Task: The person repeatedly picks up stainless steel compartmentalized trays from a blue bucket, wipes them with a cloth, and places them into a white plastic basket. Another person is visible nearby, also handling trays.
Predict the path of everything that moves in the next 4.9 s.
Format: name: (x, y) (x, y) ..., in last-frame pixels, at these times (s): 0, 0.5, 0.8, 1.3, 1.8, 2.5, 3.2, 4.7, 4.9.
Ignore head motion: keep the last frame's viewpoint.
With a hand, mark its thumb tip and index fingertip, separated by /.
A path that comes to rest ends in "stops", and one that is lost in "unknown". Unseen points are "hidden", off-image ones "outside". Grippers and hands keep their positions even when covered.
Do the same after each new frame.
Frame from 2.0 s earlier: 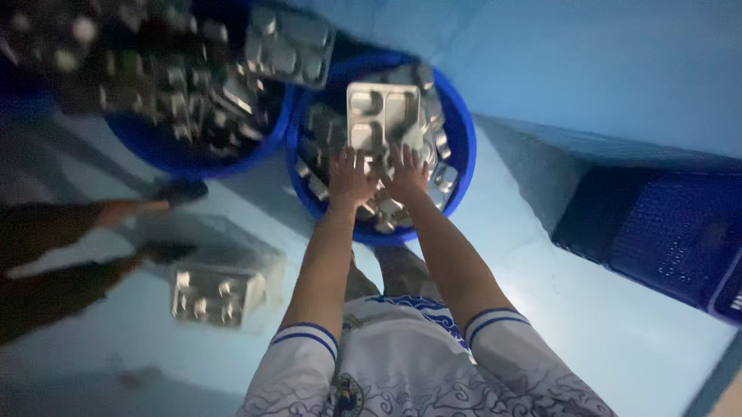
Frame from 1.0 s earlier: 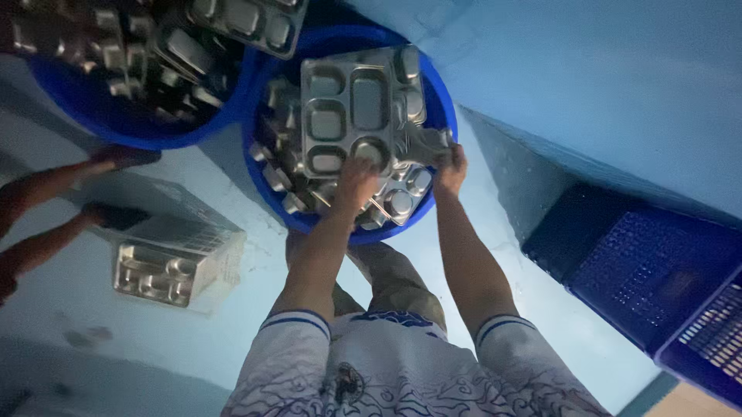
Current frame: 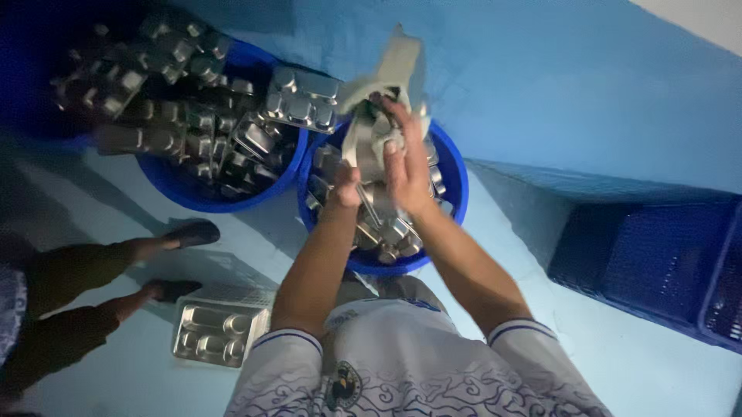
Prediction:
stainless steel compartment tray: (377, 133) (406, 147) (371, 154) (364, 130) (353, 137) (369, 127) (379, 121) (390, 146) (411, 141)
grey-green wiping cloth: (388, 87) (441, 51) (388, 121) (400, 160) (395, 156) (442, 182) (419, 163) (461, 145) (485, 112)
left hand: (355, 175)/(377, 137) (378, 242)/(390, 152) (356, 215)/(374, 145) (339, 166)/(355, 130) (310, 147)/(347, 126) (313, 156)/(325, 119) (313, 145)/(354, 111) (320, 198)/(333, 147) (381, 227)/(393, 153)
right hand: (390, 144)/(389, 105) (460, 48)/(461, 29) (409, 131)/(415, 91) (401, 148)/(400, 112) (384, 235)/(370, 173) (434, 183)/(448, 161) (424, 156)/(445, 116) (465, 108)/(466, 102) (512, 95)/(486, 86)

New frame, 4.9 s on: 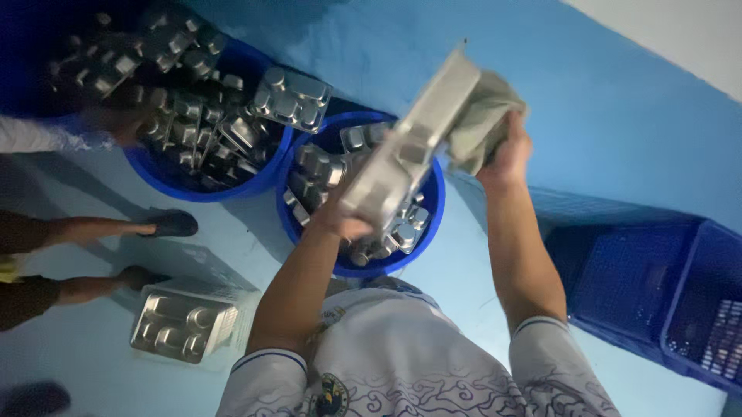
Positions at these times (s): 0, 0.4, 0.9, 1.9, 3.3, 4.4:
stainless steel compartment tray: (408, 145) (357, 113) (299, 113) (270, 143) (285, 164) (242, 315)
grey-green wiping cloth: (481, 122) (467, 141) (427, 147) (353, 121) (326, 146) (337, 276)
left hand: (374, 230)/(390, 155) (402, 223)/(418, 155) (276, 170)/(278, 134) (224, 217)/(222, 175) (283, 201)/(280, 171) (327, 344)/(314, 348)
right hand: (509, 107)/(483, 97) (440, 140)/(438, 127) (406, 144)/(419, 122) (363, 145)/(368, 102) (321, 177)/(301, 154) (326, 281)/(324, 275)

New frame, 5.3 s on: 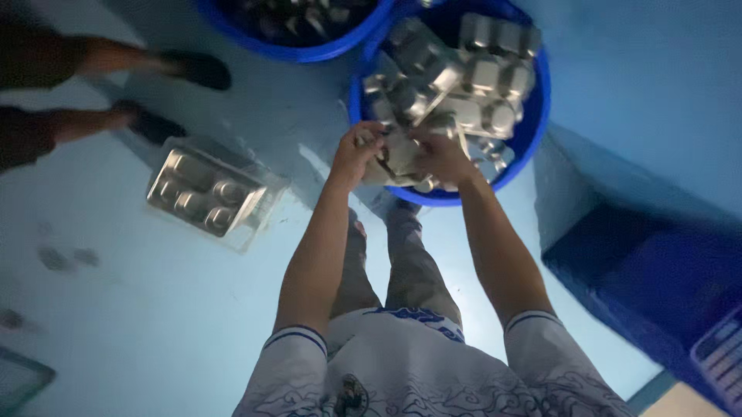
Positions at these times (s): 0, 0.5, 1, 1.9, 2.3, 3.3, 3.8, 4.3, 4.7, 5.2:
grey-green wiping cloth: (394, 156) (417, 144) (420, 137) (432, 123) (421, 123) (455, 134) (424, 151) (418, 149) (431, 152) (434, 133)
left hand: (383, 141)/(381, 126) (375, 135)/(379, 133) (373, 133)/(371, 125) (367, 92)/(374, 74) (316, 110)/(340, 94) (362, 130)/(364, 99) (362, 135)/(362, 116) (385, 160)/(380, 162) (442, 197)/(438, 184) (431, 145)/(406, 130)
right hand: (418, 161)/(409, 132) (455, 157)/(470, 127) (473, 156)/(477, 157) (499, 128)/(522, 123) (517, 143)/(510, 134) (555, 154)/(551, 154) (496, 180)/(493, 167) (462, 171)/(460, 168) (439, 172)/(436, 171) (449, 148)/(466, 137)

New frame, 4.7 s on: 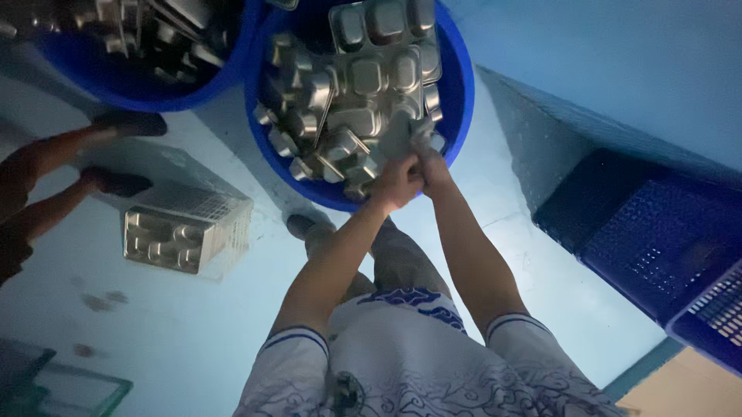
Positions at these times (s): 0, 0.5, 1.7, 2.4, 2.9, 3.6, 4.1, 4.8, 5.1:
grey-green wiping cloth: (401, 137) (404, 117) (453, 45) (459, 81) (436, 108) (405, 125) (388, 128) (466, 80) (469, 54)
stainless steel compartment tray: (377, 93) (377, 93) (407, 84) (416, 113) (402, 126) (404, 59) (396, 21) (403, 1) outside
left hand: (422, 179)/(416, 167) (402, 130)/(376, 121) (416, 73)/(414, 62) (409, 92)/(389, 47) (380, 104)/(410, 90) (373, 104)/(398, 73) (349, 60)/(393, 44) (310, 42)/outside (343, 66)/(390, 2)
right hand: (416, 154)/(414, 153) (423, 127)/(436, 111) (440, 45)/(509, 27) (443, 97)/(459, 67) (411, 150)/(427, 99) (383, 168)/(428, 92) (378, 178)/(387, 132) (457, 157)/(457, 95) (443, 120)/(425, 68)

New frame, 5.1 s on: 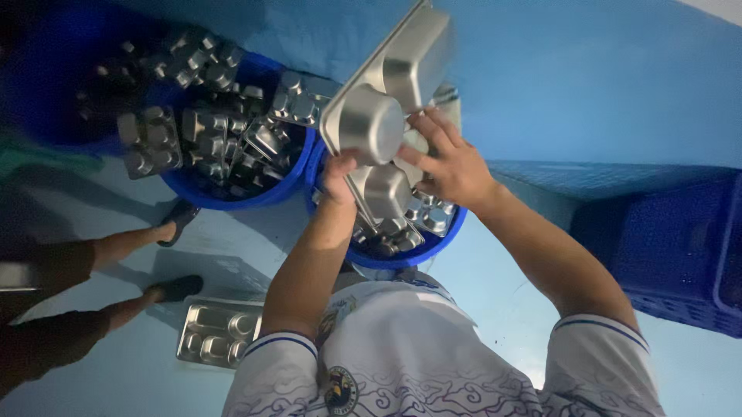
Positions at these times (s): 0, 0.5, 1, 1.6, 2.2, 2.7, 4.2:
grey-green wiping cloth: (427, 139) (418, 160) (451, 135) (435, 141) (475, 133) (457, 51) (456, 138)
stainless steel compartment tray: (388, 118) (390, 128) (390, 135) (389, 131) (390, 137) (410, 143) (389, 101)
left hand: (343, 157)/(371, 120) (345, 169)/(363, 130) (327, 190)/(346, 155) (342, 166)/(367, 132) (356, 182)/(370, 137) (383, 218)/(398, 157) (398, 201)/(427, 137)
right hand: (424, 188)/(396, 150) (402, 184)/(423, 132) (434, 137)/(454, 100) (417, 182)/(408, 152) (527, 142)/(482, 114) (465, 57)/(457, 41) (441, 143)/(441, 127)

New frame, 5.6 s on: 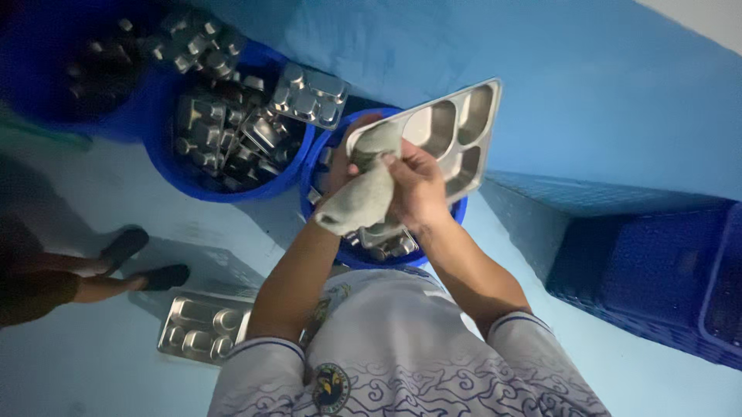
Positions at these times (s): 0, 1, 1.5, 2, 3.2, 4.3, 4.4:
grey-green wiping cloth: (363, 185) (416, 137) (371, 210) (462, 123) (444, 141) (375, 249) (370, 249)
stainless steel compartment tray: (427, 151) (402, 143) (421, 123) (399, 121) (393, 164) (322, 237) (319, 251)
left hand: (355, 164)/(377, 118) (333, 147)/(347, 115) (368, 164)/(363, 92) (312, 159)/(320, 126) (337, 184)/(354, 117) (310, 285)/(302, 281) (312, 298)/(308, 295)
right hand: (398, 165)/(395, 143) (414, 175)/(415, 138) (379, 219)/(366, 189) (436, 167)/(436, 138) (448, 148)/(440, 131) (375, 252)/(373, 245) (367, 253)/(366, 250)

